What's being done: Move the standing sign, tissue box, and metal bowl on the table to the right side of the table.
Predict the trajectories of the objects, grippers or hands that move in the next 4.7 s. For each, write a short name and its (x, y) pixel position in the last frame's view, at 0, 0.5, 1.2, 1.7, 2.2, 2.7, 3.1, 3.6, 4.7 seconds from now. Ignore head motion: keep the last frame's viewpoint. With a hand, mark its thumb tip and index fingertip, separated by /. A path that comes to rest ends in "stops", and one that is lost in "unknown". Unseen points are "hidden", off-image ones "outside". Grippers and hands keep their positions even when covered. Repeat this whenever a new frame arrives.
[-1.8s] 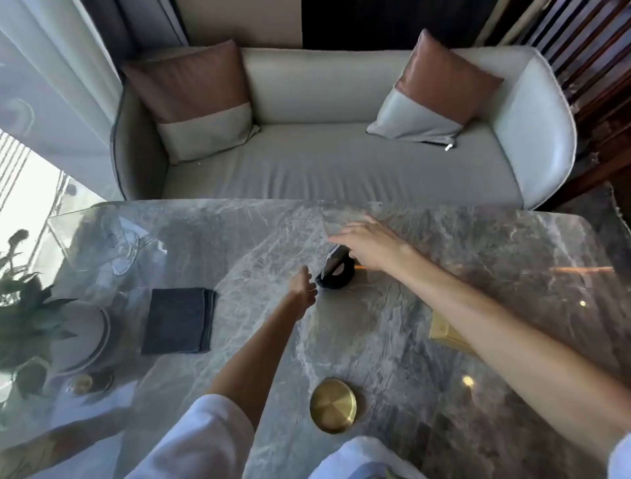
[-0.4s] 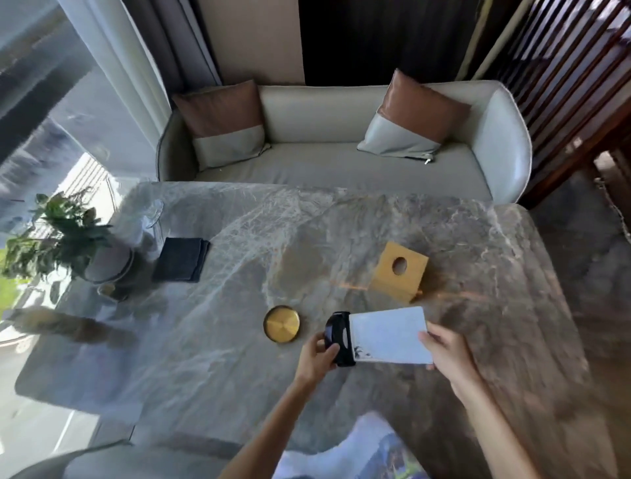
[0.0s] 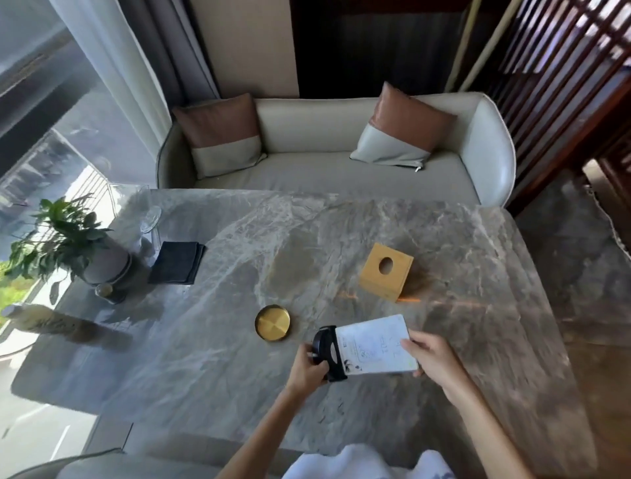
white standing sign with black base: (367, 348) (415, 350) (487, 234) (476, 236) (481, 230) stops
left hand: (324, 368)/(320, 355) (371, 358)/(369, 347) (471, 253)/(460, 246) (464, 253)/(462, 240) (472, 254)/(469, 251) (407, 299)/(412, 296) (339, 342)/(346, 340) (298, 346)/(304, 345) (245, 314)/(250, 311)
right hand: (403, 343)/(392, 336) (459, 345)/(449, 347) (522, 208)/(525, 217) (504, 209)/(501, 217) (501, 210)/(496, 217) (469, 283)/(464, 278) (382, 335)/(376, 327) (382, 336)/(375, 331) (284, 309)/(292, 306)

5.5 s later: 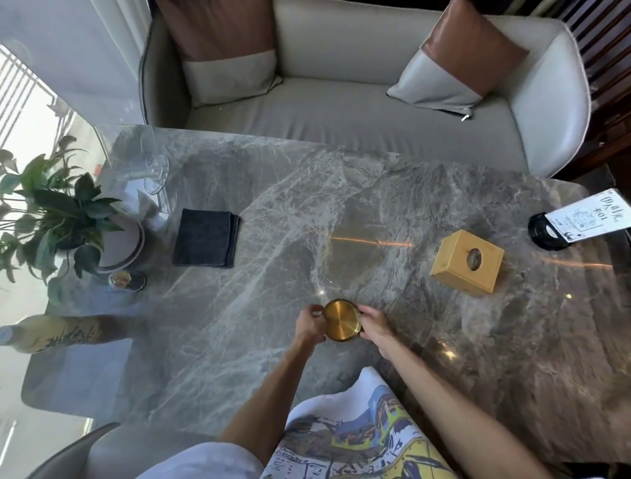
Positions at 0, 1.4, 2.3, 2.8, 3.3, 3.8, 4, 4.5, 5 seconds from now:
round gold metal bowl: (341, 320) (571, 335) (553, 295) (562, 294) stops
wooden tissue box: (467, 263) (467, 263) (467, 263) (467, 263) (465, 263) (486, 283) (526, 318) (566, 378) (552, 387)
left hand: (321, 319)/(323, 309) (563, 333)/(574, 326) (553, 296)/(559, 286) (558, 277)/(547, 263) (475, 243)/(450, 242) (502, 287)/(498, 274) (556, 328)/(558, 312) (623, 395)/(612, 380) (602, 405)/(599, 390)
right hand: (360, 318)/(357, 307) (600, 341)/(591, 329) (586, 301)/(577, 286) (600, 294)/(595, 281) (515, 264)/(511, 258) (526, 286)/(519, 274) (569, 327)/(559, 312) (627, 401)/(612, 377) (615, 406)/(602, 386)

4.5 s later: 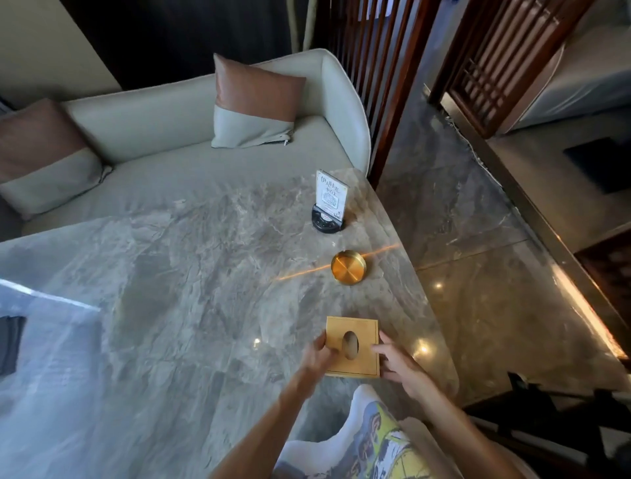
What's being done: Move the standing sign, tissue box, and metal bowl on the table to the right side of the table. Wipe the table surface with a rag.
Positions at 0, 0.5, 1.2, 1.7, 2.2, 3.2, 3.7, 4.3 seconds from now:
wooden tissue box: (352, 347) (352, 359) (364, 352) stops
dark gray folded rag: (10, 345) (10, 345) (10, 345) (10, 345) (10, 345) (9, 345) (52, 341) (210, 325)
left hand: (339, 349)/(348, 336) (334, 365)/(344, 349) (127, 439)/(137, 426) outside outside outside outside/(4, 359) (70, 366)/(65, 358)
right hand: (373, 350)/(370, 331) (368, 358)/(370, 342) (201, 409)/(209, 395) (135, 422)/(149, 404) (32, 405)/(58, 386) outside outside (163, 315)/(174, 326)

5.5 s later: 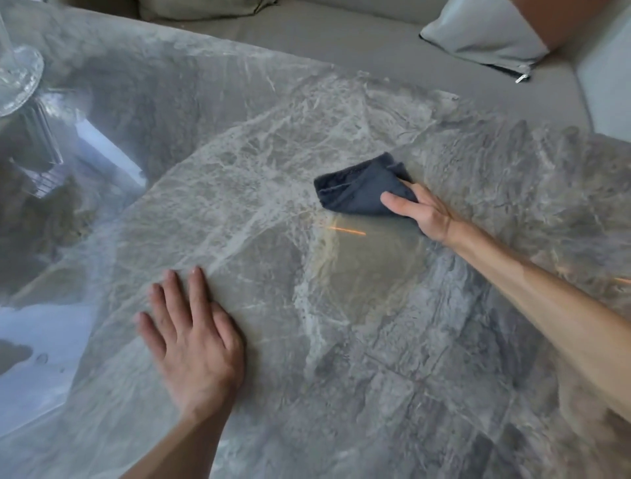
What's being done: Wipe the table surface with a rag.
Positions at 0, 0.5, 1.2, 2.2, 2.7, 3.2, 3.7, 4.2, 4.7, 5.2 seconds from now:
dark gray folded rag: (365, 188) (418, 250) (382, 227) (386, 288) (337, 249) (329, 287) (327, 304) (411, 267) (307, 276) (407, 337)
right hand: (380, 197)/(367, 191) (428, 259)/(411, 253) (364, 220)/(372, 222) (384, 304)/(382, 286) (311, 246)/(326, 238) (324, 335)/(323, 288) (273, 305)/(300, 265) (370, 248)/(398, 222) (256, 276)/(278, 236) (369, 318)/(402, 292)

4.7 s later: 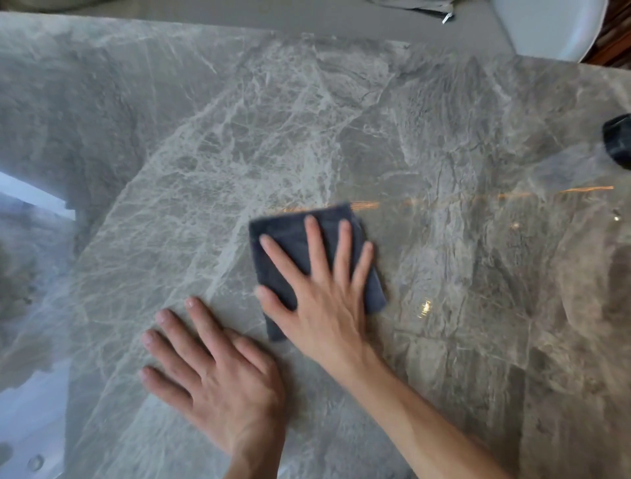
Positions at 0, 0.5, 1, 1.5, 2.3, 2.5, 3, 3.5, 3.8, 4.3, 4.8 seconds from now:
dark gray folded rag: (315, 271) (429, 299) hidden hidden (276, 240) (457, 242) (405, 258) (415, 329) (413, 175) (448, 164) (435, 202)
right hand: (263, 287)/(273, 236) (389, 294)/(413, 258) unknown

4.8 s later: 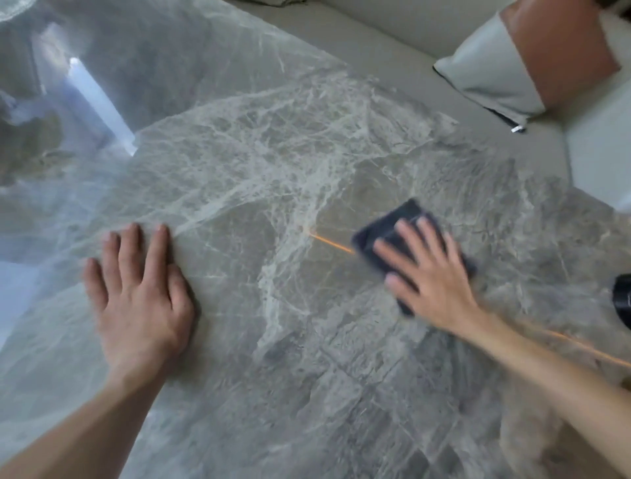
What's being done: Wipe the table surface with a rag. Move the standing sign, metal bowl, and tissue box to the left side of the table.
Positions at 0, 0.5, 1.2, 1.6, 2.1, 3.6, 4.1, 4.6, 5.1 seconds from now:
dark gray folded rag: (412, 255) (275, 299) outside outside hidden (26, 173) outside outside outside
left hand: (170, 270)/(155, 228) (123, 309)/(111, 258) outside outside unknown
right hand: (387, 273)/(379, 237) (233, 344)/(230, 292) outside outside unknown

